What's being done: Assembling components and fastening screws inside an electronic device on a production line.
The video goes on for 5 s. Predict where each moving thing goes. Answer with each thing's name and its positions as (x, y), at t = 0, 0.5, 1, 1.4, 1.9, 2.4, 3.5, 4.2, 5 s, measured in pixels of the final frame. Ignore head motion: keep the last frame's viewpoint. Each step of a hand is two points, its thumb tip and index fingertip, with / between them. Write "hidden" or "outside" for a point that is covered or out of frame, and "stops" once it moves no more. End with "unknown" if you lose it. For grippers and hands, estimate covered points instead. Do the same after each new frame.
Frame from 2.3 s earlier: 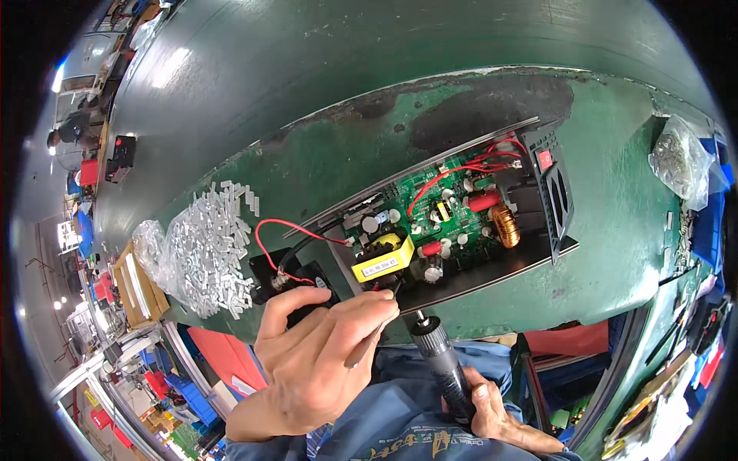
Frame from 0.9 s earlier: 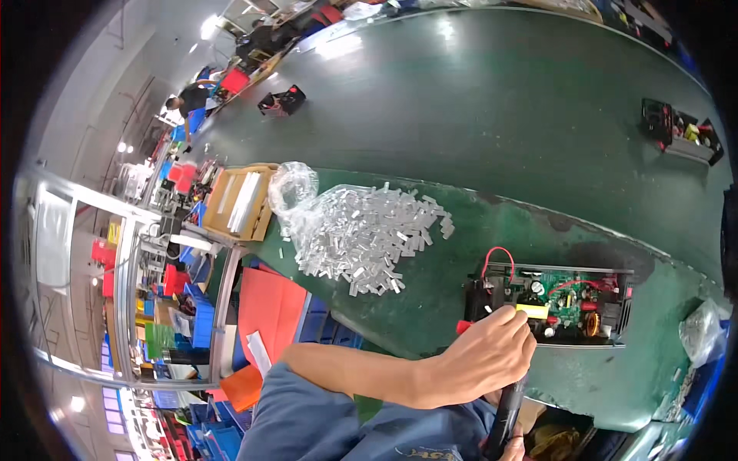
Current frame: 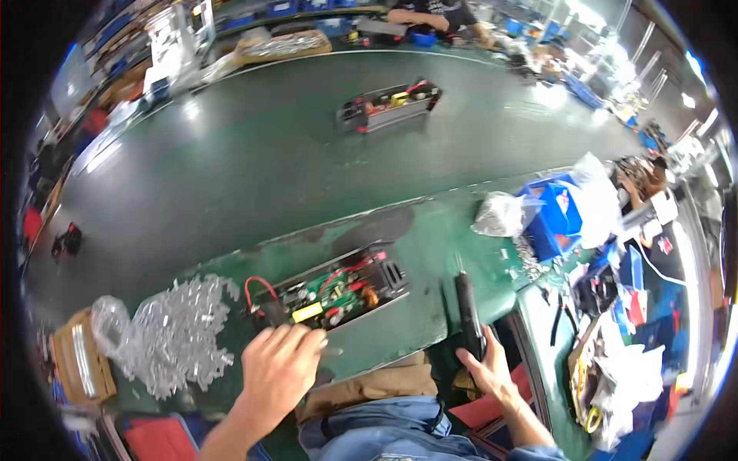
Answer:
open black power inverter with circuit board: (331, 296) (346, 331) (332, 309) (334, 298) stops
open black power inverter with circuit board: (390, 106) (384, 103) (415, 155) (428, 189) (446, 196) stops
black electric screwdriver: (468, 313) (439, 271) (439, 271) (439, 271) (439, 271) (439, 271) (439, 271) (452, 330) (398, 387)
metal tweezers: hidden hidden hidden (245, 380) (286, 377) (346, 369) (339, 317) stops
small metal clamp plate: hidden hidden hidden hidden hidden hidden (386, 325) (367, 307) (363, 305)
left hand: (315, 350)/(317, 340) (266, 384)/(251, 375) (260, 362)/(249, 356) (239, 358)/(232, 350) (206, 345)/(201, 338) (331, 374)/(316, 349) (347, 321)/(346, 310) stops
right hand: (457, 350)/(469, 326) (425, 118)/(418, 102) (435, 166)/(440, 150) (452, 211)/(457, 197) (444, 309)/(441, 297) (349, 385)/(344, 356) (392, 327)/(387, 317) (449, 364)/(462, 341) (399, 422)/(409, 392)

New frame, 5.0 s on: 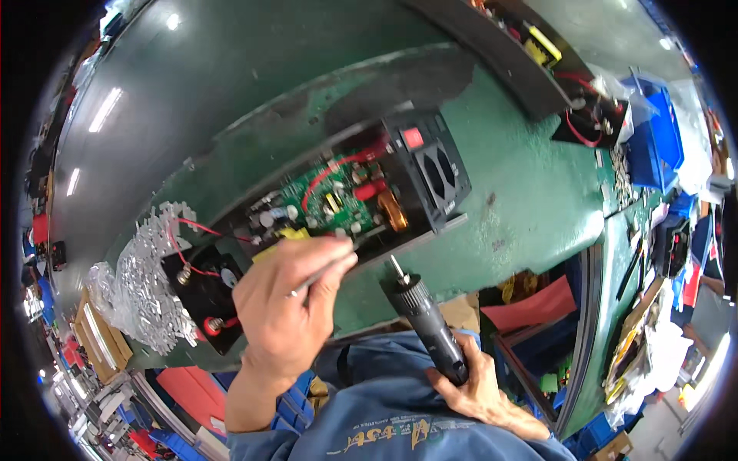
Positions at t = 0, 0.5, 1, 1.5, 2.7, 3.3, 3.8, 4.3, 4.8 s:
open black power inverter with circuit board: (329, 213) (329, 213) (329, 213) (329, 213) (326, 214) (256, 273) stops
black electric screwdriver: (429, 326) (430, 333) (433, 339) (427, 334) (426, 335) (532, 256) (508, 162) (499, 159) (499, 159)
metal tweezers: (323, 271) (333, 278) (331, 284) (329, 286) (378, 304) (245, 297) (188, 289) (184, 278) (183, 270)
left hand: (341, 260)/(334, 249) (349, 269)/(338, 254) (348, 273)/(340, 262) (349, 272)/(342, 260) (348, 286)/(347, 261) (157, 295)/(144, 283) (186, 285)/(176, 281) (181, 284)/(173, 270) (180, 273)/(174, 266)
right hand: (426, 376)/(442, 334) (476, 349)/(427, 353) (474, 338)/(410, 365) (457, 363)/(418, 354) (462, 351)/(420, 354) (534, 300)/(532, 279) (538, 219)/(553, 190) (484, 249)/(484, 231) (448, 262)/(440, 249)

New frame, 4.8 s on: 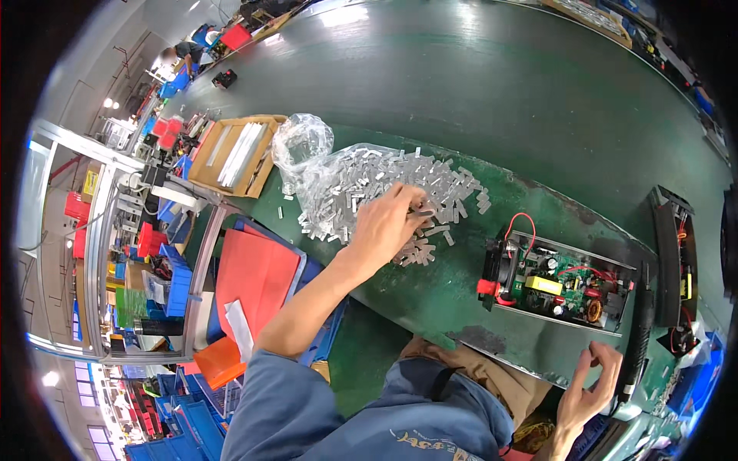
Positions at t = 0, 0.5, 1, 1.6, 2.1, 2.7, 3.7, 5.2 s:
black electric screwdriver: (638, 340) (638, 340) (638, 340) (638, 340) (638, 340) (529, 394) (525, 386) (516, 391)
metal tweezers: (420, 214) (403, 277) (361, 240) (543, 295) (543, 306) (539, 295) (537, 304) (541, 321)
small metal clamp plate: hidden hidden hidden (570, 332) (573, 317) (563, 308) stops
left hand: (416, 214)/(416, 205) (362, 248)/(408, 260) (360, 241)/(359, 228) (551, 313)/(553, 294) (550, 314)/(553, 304) (545, 300)/(553, 294) (543, 309)/(554, 301) (543, 320)/(557, 308)
right hand: (586, 355)/(592, 345) (439, 201)/(438, 184) (425, 183)/(424, 175) (566, 343)/(570, 328) (624, 370)/(641, 360) (488, 430)/(511, 413) (519, 423)/(504, 404) (511, 425)/(484, 409)

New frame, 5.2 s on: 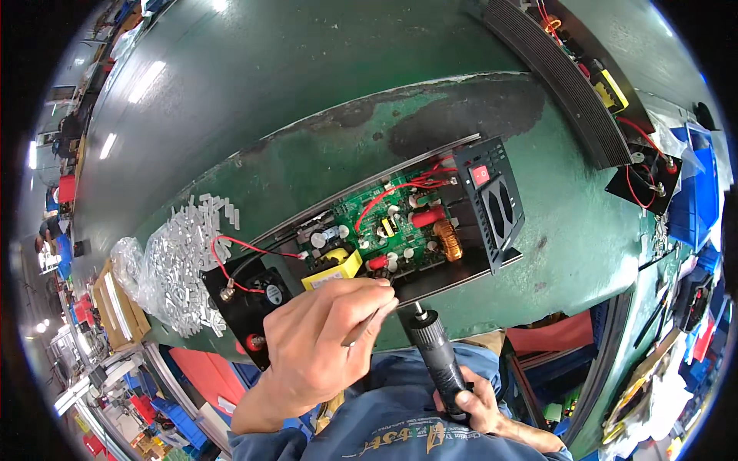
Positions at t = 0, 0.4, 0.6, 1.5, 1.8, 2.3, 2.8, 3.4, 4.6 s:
open black power inverter with circuit board: (375, 236) (374, 237) (377, 238) (365, 238) (370, 245) (414, 247) (405, 228) (401, 221) (401, 221)
black electric screwdriver: (439, 363) (439, 365) (439, 366) (451, 358) (520, 338) (595, 236) stops
metal tweezers: (367, 323) (403, 325) (413, 332) (417, 331) (394, 192) (329, 251) (373, 381) hidden (384, 317)
left hand: (381, 308)/(377, 295) (373, 319)/(392, 285) (375, 318)/(392, 286) (393, 295)/(397, 277) (362, 188)/(337, 189) (351, 270)/(372, 286) (343, 368)/(383, 353) (230, 308)/(226, 308) (404, 323)/(394, 298)
right hand: (463, 396)/(435, 377) (436, 404)/(440, 386) (439, 404)/(440, 388) (485, 366)/(436, 368) (530, 371)/(507, 340) (504, 395)/(503, 404) (495, 272)/(493, 264) (444, 358)/(444, 355) (470, 308)/(465, 289)

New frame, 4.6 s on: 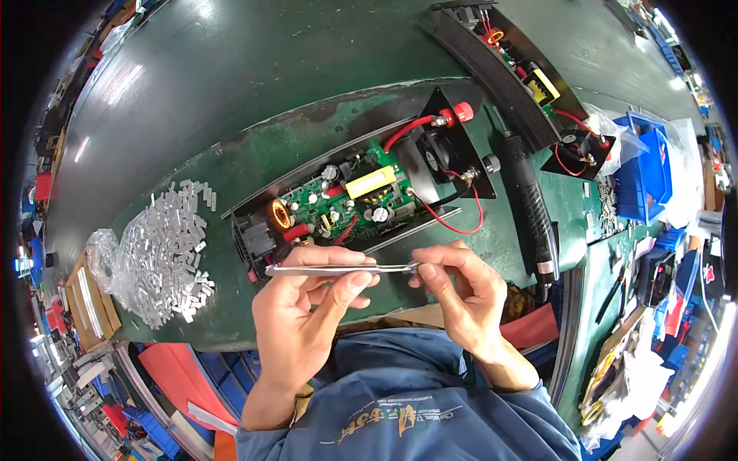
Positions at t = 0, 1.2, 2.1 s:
black electric screwdriver: (530, 213) (530, 213) (432, 322)
metal tweezers: (340, 270) (331, 292) (337, 257)
small metal clamp plate: (414, 267) (401, 236) (392, 228)
left hand: (357, 273)/(348, 254) (357, 277)/(345, 258) (359, 244)/(359, 232)
right hand: (419, 271)/(413, 254) (539, 260)/(565, 231) (463, 347)/(440, 333)

